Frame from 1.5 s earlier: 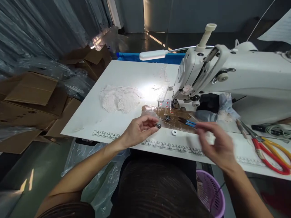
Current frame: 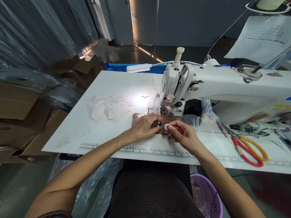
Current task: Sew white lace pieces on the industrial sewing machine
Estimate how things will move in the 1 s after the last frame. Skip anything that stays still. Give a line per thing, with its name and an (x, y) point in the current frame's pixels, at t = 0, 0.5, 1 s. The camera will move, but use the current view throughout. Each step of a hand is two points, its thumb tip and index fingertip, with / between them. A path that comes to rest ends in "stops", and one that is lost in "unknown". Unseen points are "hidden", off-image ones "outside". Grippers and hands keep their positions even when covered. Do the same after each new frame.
metal bobbin case: (159, 124) (159, 129) (156, 127)
left hand: (162, 129)/(162, 124) (162, 135)/(163, 127) (157, 128)/(155, 125)
right hand: (167, 127)/(166, 129) (161, 131)/(164, 132) (165, 128)/(164, 130)

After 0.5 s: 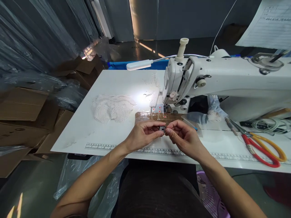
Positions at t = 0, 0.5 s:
left hand: (166, 135)/(166, 126) (161, 128)/(158, 125)

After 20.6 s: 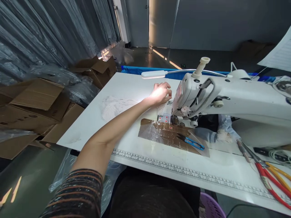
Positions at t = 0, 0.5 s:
left hand: (166, 98)/(168, 97) (160, 112)/(154, 114)

